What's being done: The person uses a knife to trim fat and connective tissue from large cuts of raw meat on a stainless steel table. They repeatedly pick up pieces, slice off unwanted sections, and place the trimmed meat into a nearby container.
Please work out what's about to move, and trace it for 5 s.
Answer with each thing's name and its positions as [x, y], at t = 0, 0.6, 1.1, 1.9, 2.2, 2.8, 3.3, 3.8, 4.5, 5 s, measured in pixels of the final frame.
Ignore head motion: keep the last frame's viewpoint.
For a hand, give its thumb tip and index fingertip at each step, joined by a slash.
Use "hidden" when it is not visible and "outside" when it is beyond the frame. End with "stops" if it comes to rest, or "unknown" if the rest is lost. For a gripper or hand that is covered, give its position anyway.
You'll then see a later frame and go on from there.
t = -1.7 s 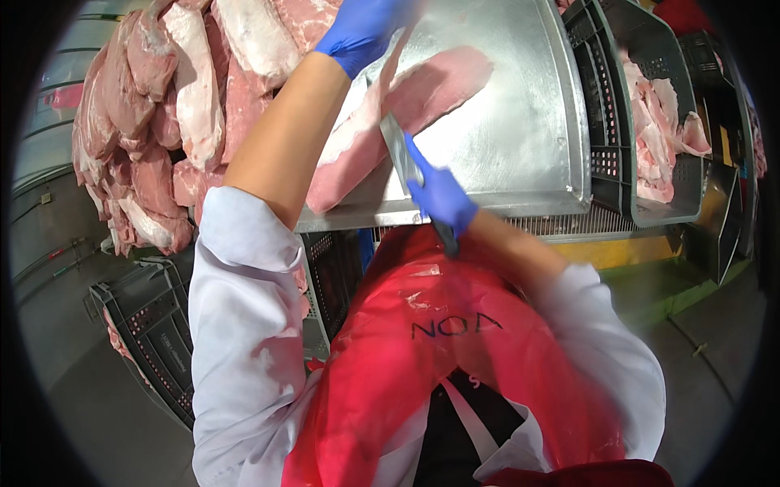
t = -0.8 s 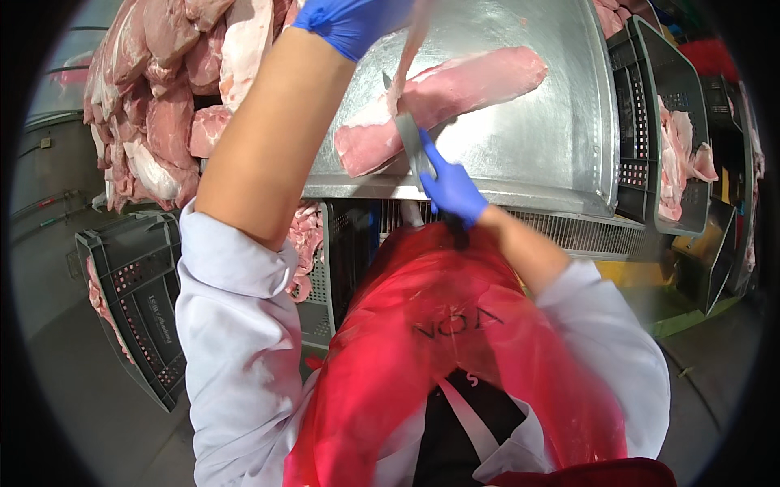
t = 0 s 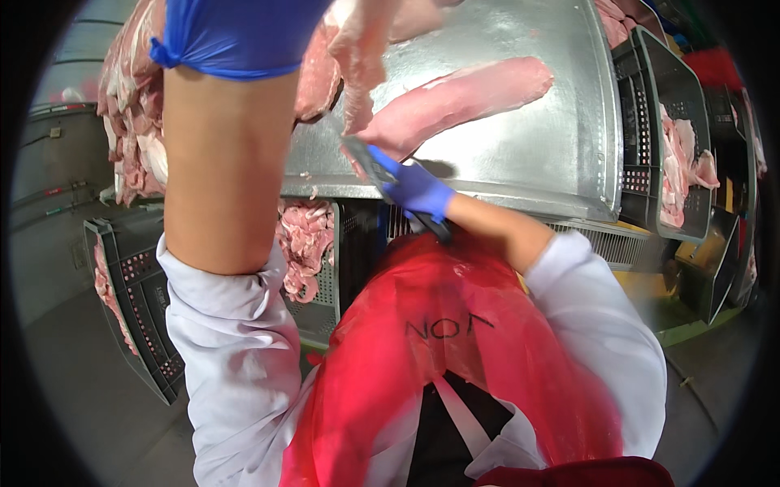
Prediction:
black-handled butcher knife: [390, 185] [529, 104] [508, 82] [488, 183] [509, 117] [459, 115] [438, 153] [447, 109] [495, 186] [575, 186]
lean pink pork loin: [448, 106] [449, 93] [454, 100] [429, 120] [427, 119] [420, 117] [422, 112] [462, 90] stops
pale sheet of pork fat: [363, 55] [661, 118] hidden hidden hidden hidden hidden hidden hidden hidden
small thin meat trimming: hidden hidden hidden [436, 82] [435, 82] [440, 68] [403, 62] hidden hidden hidden
right hand: [389, 190]/[375, 147] [523, 122]/[535, 88] [504, 95]/[519, 66] [499, 208]/[489, 158] [507, 131]/[522, 95] [453, 104]/[455, 71] [442, 154]/[432, 113] [446, 111]/[444, 73] [513, 202]/[491, 165] [570, 198]/[581, 159]

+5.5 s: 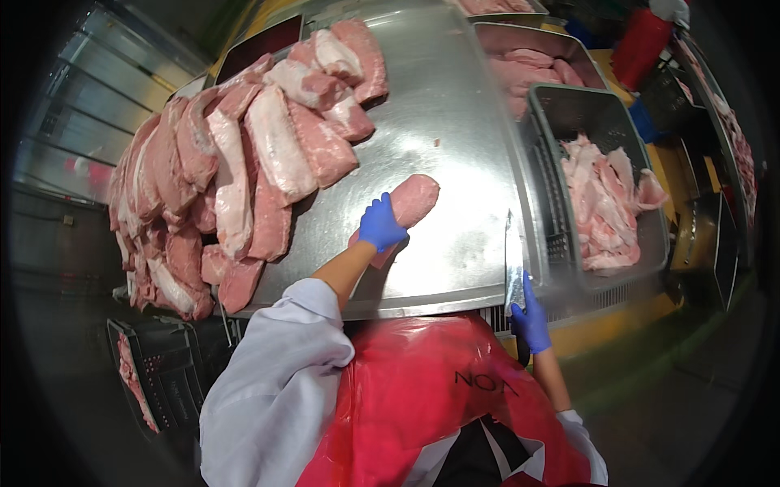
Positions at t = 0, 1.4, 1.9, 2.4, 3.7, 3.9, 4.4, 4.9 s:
black-handled butcher knife: [516, 286] [518, 309] [500, 247] [516, 240] [456, 141] [454, 143] [452, 156] [442, 182]
long fat-capped pork loin: [366, 57] [357, 44] [392, 116] [418, 159] [393, 166] [388, 164] [406, 167] [408, 170]
left hand: [409, 234]/[386, 196] [375, 85]/[369, 82] [381, 171]/[382, 167] [358, 12]/[353, 10] [411, 135]/[401, 103] [358, 191]/[349, 152] [379, 199]/[368, 159] [394, 188]/[376, 152]
right hand: [515, 306]/[528, 272] [504, 333]/[532, 307] [499, 268]/[516, 234] [509, 266]/[525, 234] [456, 149]/[462, 125] [452, 147]/[461, 124] [450, 160]/[456, 135] [440, 176]/[449, 148]

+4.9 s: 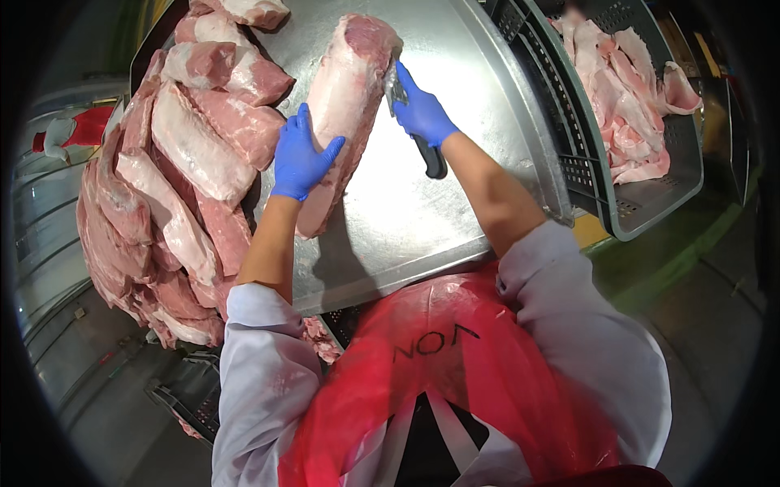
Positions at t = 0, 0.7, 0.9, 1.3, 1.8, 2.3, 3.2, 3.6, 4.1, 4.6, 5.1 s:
black-handled butcher knife: [403, 107] [389, 115] [391, 151] [388, 238] [502, 249] [533, 205] [514, 162] [438, 171] [387, 152] [400, 126] [437, 127]
long fat-capped pork loin: [345, 119] [344, 128] [341, 129] [345, 131] [337, 118] [324, 101] [365, 167] [349, 158] [337, 149] [343, 162] [380, 185]
small pink meat offcut: hidden hidden hidden hidden hidden hidden hidden [403, 96] [364, 66] [266, 137] [266, 137]
left hand: [342, 140]/[303, 103] [350, 145]/[311, 109] [350, 141]/[307, 108] [353, 130]/[309, 101] [371, 102]/[323, 68] [347, 59]/[317, 46] [416, 129]/[414, 117] [390, 96]/[389, 87] [353, 56]/[355, 55] [294, 190]/[292, 182] [367, 140]/[365, 141]
right hand: [398, 100]/[400, 60] [381, 114]/[387, 72] [379, 152]/[390, 104] [385, 243]/[393, 196] [503, 271]/[511, 218] [539, 242]/[545, 193] [513, 191]/[527, 143] [437, 168]/[433, 117] [378, 158]/[386, 110] [399, 144]/[402, 93] [442, 142]/[439, 93]

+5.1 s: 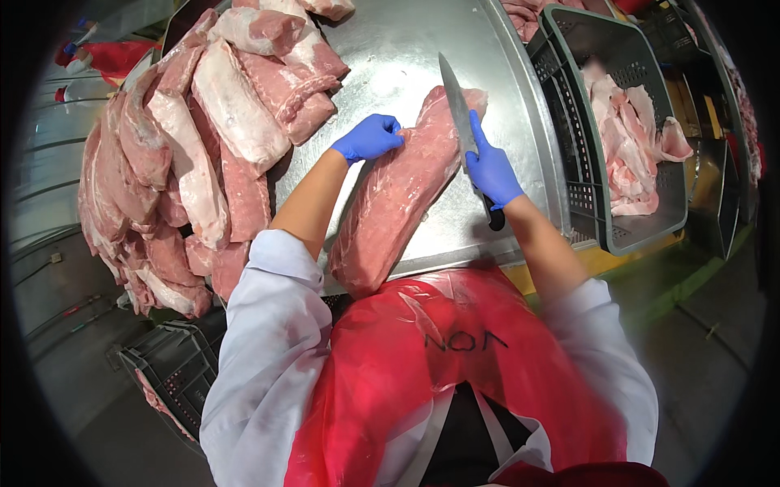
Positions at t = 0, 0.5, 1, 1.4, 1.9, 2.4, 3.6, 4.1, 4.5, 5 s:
black-handled butcher knife: [469, 140] [456, 133] [445, 165] [447, 212] [395, 224] [393, 259] [408, 97] [522, 181] [515, 173] [549, 233]
long fat-capped pork loin: [402, 185] [395, 186] [399, 191] [399, 190] [417, 157] [394, 186] [393, 122] [393, 122] [387, 117] [373, 114]
small pink meat offcut: [310, 117] [310, 117] [310, 117] [310, 117] [310, 117] [310, 117] [314, 112] [257, 304] hidden hidden
wide sinewy meat strip: hidden hidden [411, 138] [390, 151] [355, 165] [226, 227] hidden hidden hidden hidden
left hand: [403, 141]/[400, 141] [404, 142]/[397, 146] [410, 142]/[401, 142] [405, 134]/[402, 137] [350, 121]/[356, 101] [131, 190]/[128, 154] [299, 104]/[291, 84] [249, 313]/[243, 298] [368, 158]/[363, 120] [367, 126]/[364, 104]
right hand: [471, 154]/[476, 112] [455, 145]/[461, 102] [446, 172]/[435, 139] [441, 205]/[425, 165] [403, 230]/[377, 191] [378, 257]/[356, 220] [401, 99]/[407, 60] [519, 188]/[538, 148] [514, 178]/[533, 138] [540, 250]/[565, 217]

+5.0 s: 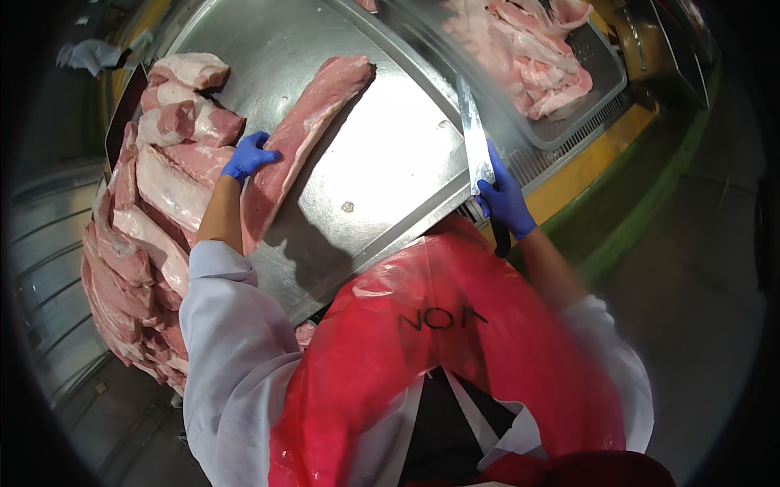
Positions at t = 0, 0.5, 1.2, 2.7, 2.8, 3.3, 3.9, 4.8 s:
black-handled butcher knife: [481, 164] [458, 171] [444, 163] [367, 104] [366, 108] [353, 71] [311, 116] [307, 132]
long fat-capped pork loin: [296, 140] [290, 156] [275, 168] [281, 151] [271, 163] [292, 142] [278, 171] [302, 167]
left hand: [280, 156]/[273, 138] [269, 147]/[240, 130] [281, 187]/[241, 164] [267, 85]/[258, 94] [256, 94]/[256, 102] [295, 81]/[277, 87] [271, 93]/[258, 103] [306, 78]/[294, 82]
right hand: [481, 185]/[490, 141] [451, 175]/[451, 129] [443, 171]/[431, 132] [365, 121]/[370, 81] [360, 118]/[364, 79] [345, 78]/[358, 48] [306, 116]/[302, 85] [320, 158]/[315, 140]

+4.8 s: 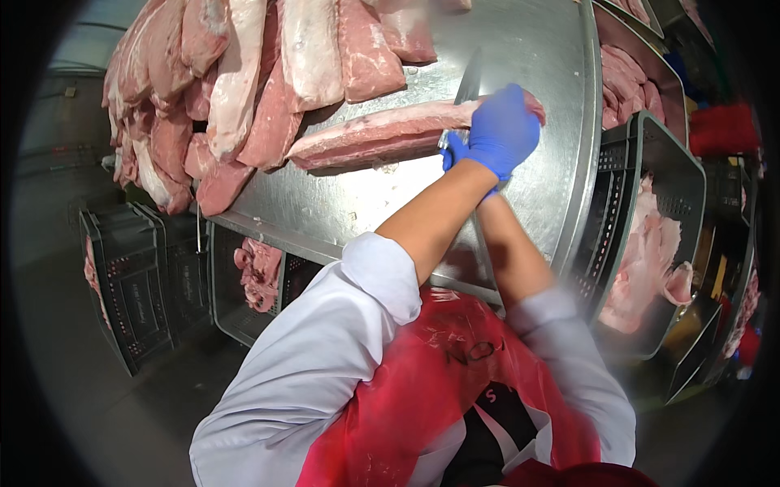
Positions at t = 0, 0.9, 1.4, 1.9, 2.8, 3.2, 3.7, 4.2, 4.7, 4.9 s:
black-handled butcher knife: [456, 128] [365, 165] [306, 194] [386, 251] [532, 230] [523, 172] [504, 148] [474, 191] [519, 302] [528, 246]
long fat-capped pork loin: [408, 134] [417, 141] [376, 167] [368, 161] [398, 163] [408, 176] [414, 144] [393, 155] [405, 178] [398, 168]
long narrow fatty meat strip: [469, 114] [461, 155] [277, 255] [161, 279] hidden hidden hidden hidden hidden hidden
left hand: [527, 115]/[514, 102] [569, 176]/[560, 156] [327, 438]/[332, 437] [101, 311]/[103, 300] [353, 198]/[355, 167] [365, 214]/[364, 176] [341, 177]/[352, 119] [334, 176]/[348, 125] [424, 193]/[426, 150] [485, 171]/[482, 149]
right hand: [443, 159]/[452, 139] [346, 188]/[372, 149] [301, 211]/[324, 170] [397, 278]/[397, 230] [523, 234]/[555, 206] [516, 174]/[547, 150] [495, 147]/[526, 129] [469, 183]/[495, 153] [508, 305]/[540, 273] [526, 238]/[560, 213]

